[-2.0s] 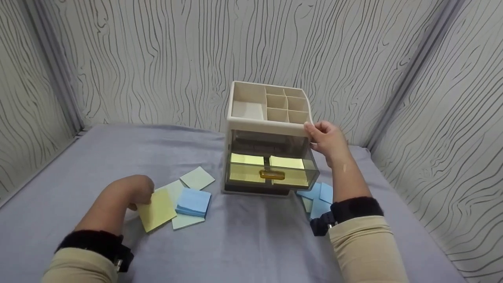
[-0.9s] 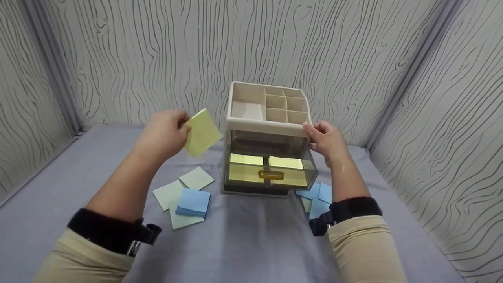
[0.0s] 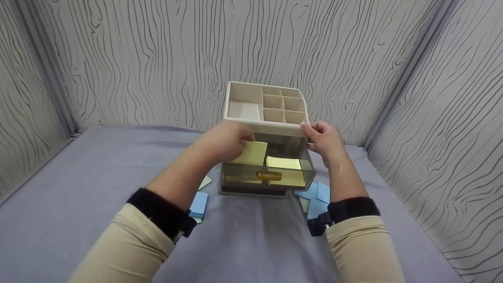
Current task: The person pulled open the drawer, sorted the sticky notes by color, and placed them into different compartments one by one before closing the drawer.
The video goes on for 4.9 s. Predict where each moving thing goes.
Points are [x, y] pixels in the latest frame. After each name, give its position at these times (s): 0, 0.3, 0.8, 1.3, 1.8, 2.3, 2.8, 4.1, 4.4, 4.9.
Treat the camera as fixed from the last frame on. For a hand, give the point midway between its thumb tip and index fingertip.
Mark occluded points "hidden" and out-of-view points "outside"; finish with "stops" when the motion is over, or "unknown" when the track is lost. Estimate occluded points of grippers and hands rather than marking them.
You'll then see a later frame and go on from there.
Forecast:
yellow sticky note pad: [248, 153] [250, 156] [250, 159] [250, 163] [248, 167] [245, 160] [245, 160] [245, 160] hidden hidden
upper clear drawer with gold handle: [269, 166] [269, 166] [269, 166] [269, 166] [269, 166] [269, 166] [269, 166] [268, 157] [266, 151] [265, 145]
left hand: [252, 150] [246, 155] [250, 156] [253, 160] [257, 168] [265, 157] [271, 172] [278, 175] [277, 163] [275, 156]

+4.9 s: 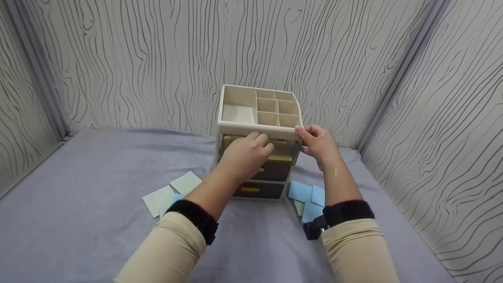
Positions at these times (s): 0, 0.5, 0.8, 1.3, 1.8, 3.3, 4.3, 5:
middle clear drawer with gold handle: [261, 170] [261, 170] [261, 170] [261, 170] [254, 169] [255, 180] [256, 194] [258, 198]
left hand: [269, 159] [269, 151] [267, 151] [254, 153] [256, 173] [261, 186] [264, 207] [265, 211]

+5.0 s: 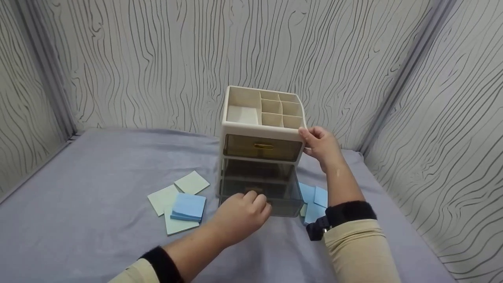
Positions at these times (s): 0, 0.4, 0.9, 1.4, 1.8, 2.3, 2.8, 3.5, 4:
blue sticky note pad: [189, 207] [189, 207] [189, 207] [191, 208] [192, 208] [189, 208] [187, 197] [192, 181] [214, 160]
left hand: [268, 211] [259, 208] [208, 179] [197, 207] [198, 211] [196, 214] [190, 198] [193, 183] [217, 159]

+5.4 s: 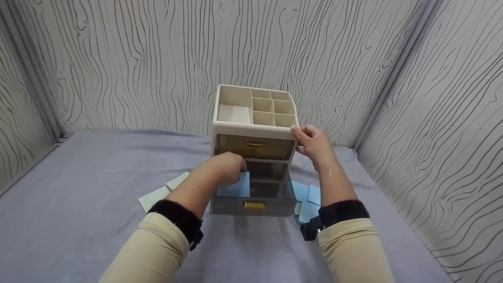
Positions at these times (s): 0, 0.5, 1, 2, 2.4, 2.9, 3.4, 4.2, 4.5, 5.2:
left hand: [246, 181] [252, 183] [247, 189] [240, 136] [227, 123] [228, 130] stops
right hand: [298, 138] [298, 137] [298, 137] [298, 138] [298, 137] [299, 137] [298, 137] [299, 137] [301, 143] [320, 214]

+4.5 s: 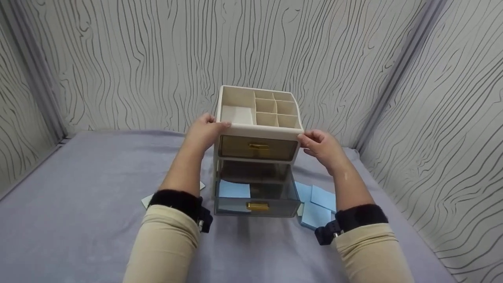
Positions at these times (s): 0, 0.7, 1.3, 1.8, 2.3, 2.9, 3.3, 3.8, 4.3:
blue sticky note pad: [316, 216] [316, 216] [316, 219] [316, 221] [320, 221] [323, 192] [320, 174] [288, 161] [262, 182]
right hand: [304, 144] [323, 215] [322, 222] [322, 222] [332, 219] [336, 193] [331, 174] [301, 162] [271, 182]

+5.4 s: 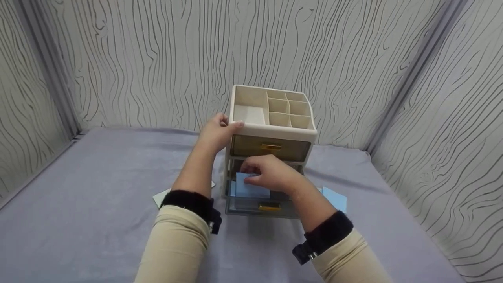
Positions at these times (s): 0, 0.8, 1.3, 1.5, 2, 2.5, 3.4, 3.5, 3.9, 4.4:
right hand: [249, 184] [253, 194] [252, 196] [254, 195] [282, 179] [336, 174] [333, 200] [332, 200] [333, 203] [342, 199]

